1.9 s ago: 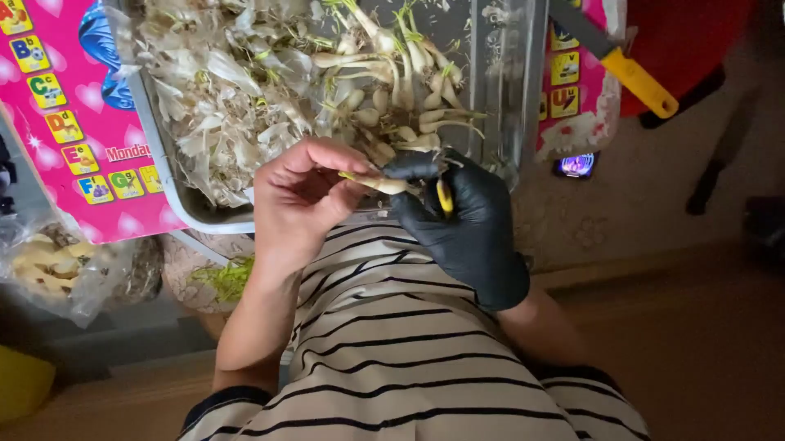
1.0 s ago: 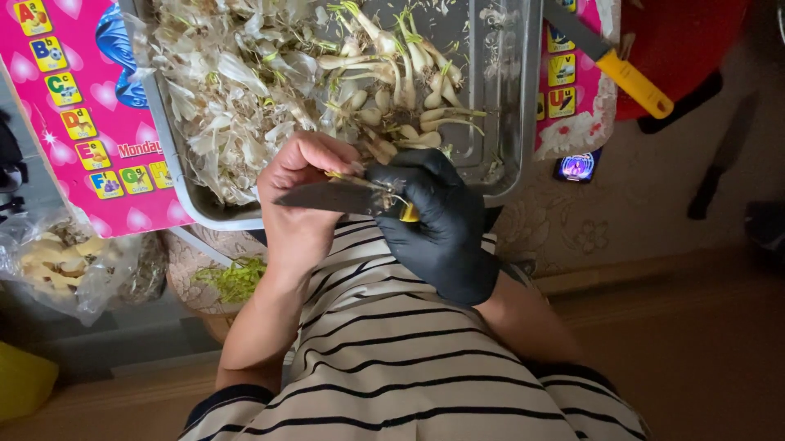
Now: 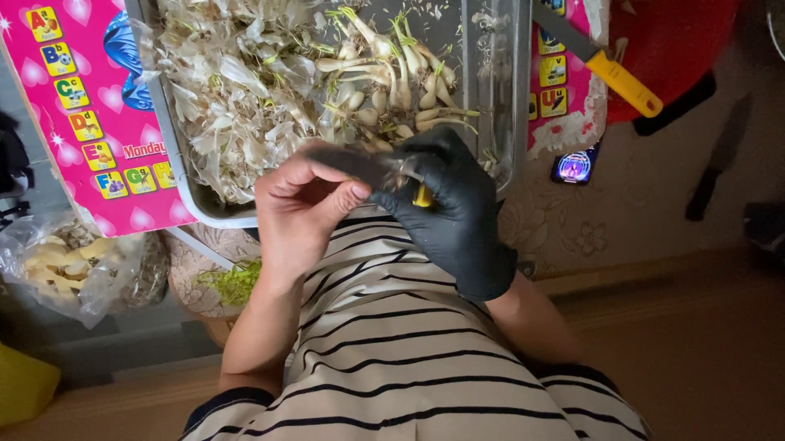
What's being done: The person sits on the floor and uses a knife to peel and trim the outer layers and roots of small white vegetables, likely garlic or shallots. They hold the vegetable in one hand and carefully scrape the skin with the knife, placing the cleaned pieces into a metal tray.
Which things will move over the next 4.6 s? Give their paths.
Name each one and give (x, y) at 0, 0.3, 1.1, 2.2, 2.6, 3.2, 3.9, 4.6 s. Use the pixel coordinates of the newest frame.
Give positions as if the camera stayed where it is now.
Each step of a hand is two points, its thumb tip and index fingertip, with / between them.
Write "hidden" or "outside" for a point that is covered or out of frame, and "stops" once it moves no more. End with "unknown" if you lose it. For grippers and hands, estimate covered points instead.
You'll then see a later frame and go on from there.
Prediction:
yellow-handled knife with pointed blade: (395, 173) (407, 179) (438, 169) (434, 173) (445, 165) (429, 168) (430, 164) (481, 143)
slender white bulb with green stem: (364, 175) (367, 174) (370, 174) (376, 182) (380, 166) (371, 176) (378, 186) (344, 175)
left hand: (371, 172)/(363, 169) (372, 174)/(365, 170) (353, 170)/(350, 166) (369, 182)/(370, 167) (355, 163)/(348, 144) (377, 180)/(370, 174) (381, 192)/(378, 182) (328, 172)/(332, 168)
right hand: (368, 183)/(387, 159) (370, 185)/(385, 161) (374, 179)/(392, 156) (390, 181)/(397, 168) (406, 167)/(408, 157) (398, 170)/(396, 169) (397, 170)/(397, 164) (431, 158)/(435, 153)

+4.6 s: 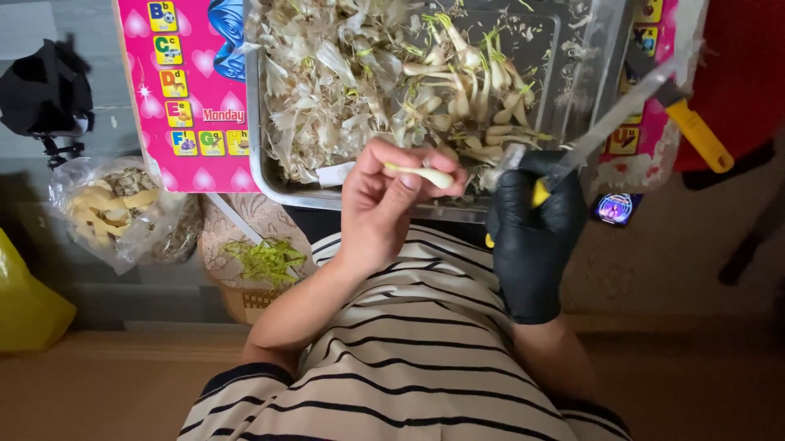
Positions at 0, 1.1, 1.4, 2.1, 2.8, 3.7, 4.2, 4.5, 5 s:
yellow-handled knife with pointed blade: (567, 165) (460, 206) (450, 199) (446, 190) (560, 201) (561, 189) (459, 223) (457, 223) (466, 222)
slender white bulb with green stem: (428, 175) (448, 194) hidden hidden hidden hidden hidden hidden hidden
plump white bulb with green stem: hidden hidden hidden hidden hidden (476, 165) (442, 195) (438, 199) (437, 201)
left hand: (414, 170)/(418, 166) (446, 207)/(447, 195) (446, 198)/(445, 193) (444, 193)/(441, 195) outside (460, 146)/(470, 142) (435, 198)/(429, 188) (431, 206)/(425, 200) (429, 205)/(424, 200)
right hand: (509, 172)/(515, 167) (483, 233)/(466, 185) (471, 223)/(462, 174) (459, 208)/(457, 170) (562, 193)/(564, 141) (565, 201)/(567, 144) (465, 246)/(471, 184) (463, 250)/(467, 193) (471, 240)/(461, 204)

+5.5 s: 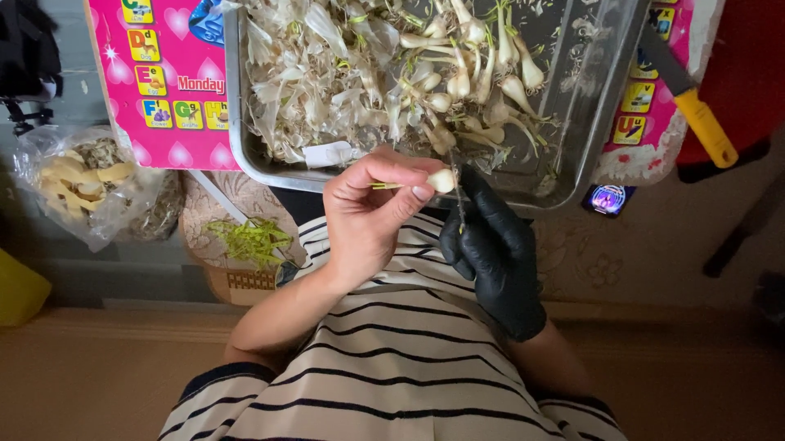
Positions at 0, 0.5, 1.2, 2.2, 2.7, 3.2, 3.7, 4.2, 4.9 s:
yellow-handled knife with pointed blade: (460, 206) (457, 204) (460, 192) (493, 183) (446, 211) (455, 204) (467, 206) (462, 211) (468, 208)
left hand: (430, 186)/(422, 179) (433, 190)/(423, 186) (444, 190)/(431, 189) (428, 177)/(431, 168) (420, 176)/(416, 167) (431, 179)/(434, 168) (438, 181)/(440, 167) (434, 180)/(436, 163) (448, 189)/(443, 176)
right hand: (467, 229)/(459, 178) (465, 233)/(461, 182) (464, 225)/(467, 175) (503, 203)/(477, 187) (453, 241)/(454, 178) (458, 237)/(460, 182) (471, 226)/(462, 186) (465, 231)/(458, 175) (469, 226)/(466, 185)

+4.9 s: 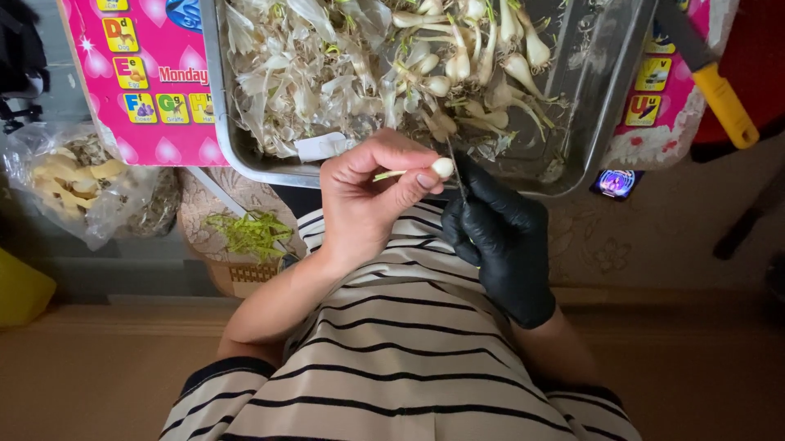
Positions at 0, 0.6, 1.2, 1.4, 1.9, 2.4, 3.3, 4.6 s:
yellow-handled knife with pointed blade: (462, 194) (444, 189) (437, 195) (436, 193) (438, 187) (489, 177) (500, 191) (458, 187)
plump white bulb with green stem: (440, 168) (421, 159) (424, 160) (423, 162) (421, 170) (437, 161) (445, 155) (457, 176)
left hand: (438, 174)/(433, 160) (409, 157)/(417, 144) (404, 155)/(416, 149) (408, 164)/(414, 158) (414, 167)/(418, 156) (429, 170)/(430, 151) (446, 177)/(449, 164) (458, 195)/(461, 183)
right hand: (464, 212)/(459, 169) (455, 214)/(453, 150) (434, 222)/(437, 172) (436, 224)/(440, 174) (439, 215)/(445, 158) (490, 196)/(486, 129) (494, 212)/(494, 148) (483, 217)/(480, 183)

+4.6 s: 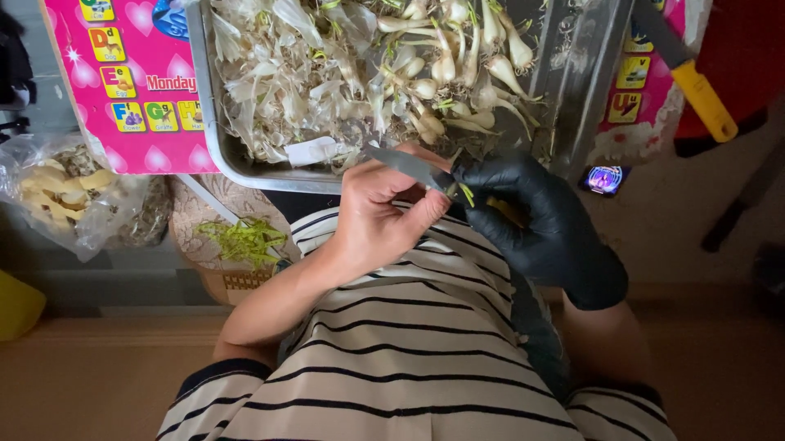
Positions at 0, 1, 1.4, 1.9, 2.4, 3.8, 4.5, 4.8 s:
yellow-handled knife with pointed blade: (450, 186) (440, 163) (430, 165) (449, 177) (439, 154) (443, 181) (472, 211) (495, 159)
plump white bulb with green stem: (449, 175) (420, 137) (424, 147) (422, 143) (429, 156) (426, 141) (422, 139) (438, 154)
left hand: (451, 194)/(453, 182) (402, 125)/(420, 113) (406, 134)/(423, 131) (408, 132)/(424, 111) (420, 145)/(426, 121) (423, 145)/(424, 121) (414, 143)/(414, 125) (419, 155)/(417, 143)
right hand: (476, 216)/(472, 181) (447, 171)/(443, 94) (448, 192)/(449, 113) (459, 194)/(456, 111) (458, 192)/(444, 137) (451, 207)/(449, 142) (472, 231)/(467, 159) (448, 168)/(463, 149)

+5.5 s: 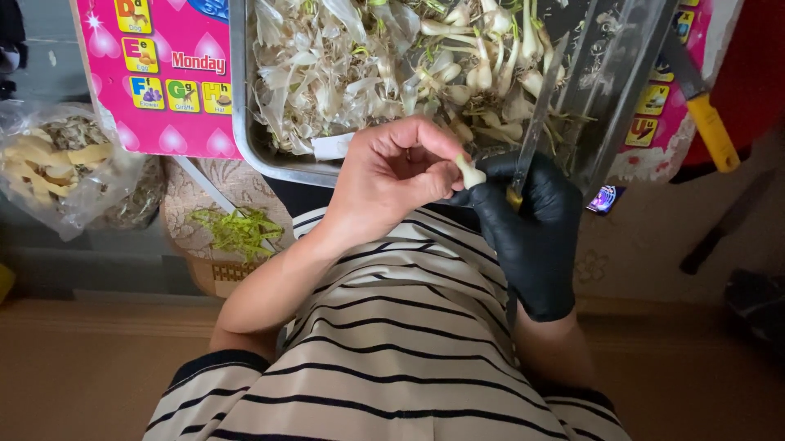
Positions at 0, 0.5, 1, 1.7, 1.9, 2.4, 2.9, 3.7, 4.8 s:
yellow-handled knife with pointed blade: (524, 163) (521, 175) (515, 165) (520, 163) (543, 168) (521, 193) (531, 160) (551, 155) (543, 153)
plump white bulb with green stem: (471, 174) (465, 177) (462, 187) (472, 177) (476, 176) (474, 179) (471, 176) (484, 174) (471, 168)
left hand: (455, 176)/(458, 167) (453, 177)/(451, 171) (446, 185)/(442, 179) (468, 189)/(461, 179) (468, 190)/(457, 179) (469, 187)/(461, 179) (460, 185)/(444, 178) (469, 182)/(466, 178) (461, 185)/(455, 181)
right hand: (476, 189)/(482, 179) (466, 194)/(481, 181) (476, 199)/(463, 188) (488, 191)/(474, 173) (469, 188)/(495, 150) (475, 189)/(487, 171) (492, 180)/(478, 179) (510, 173)/(498, 163) (493, 178)/(487, 163)

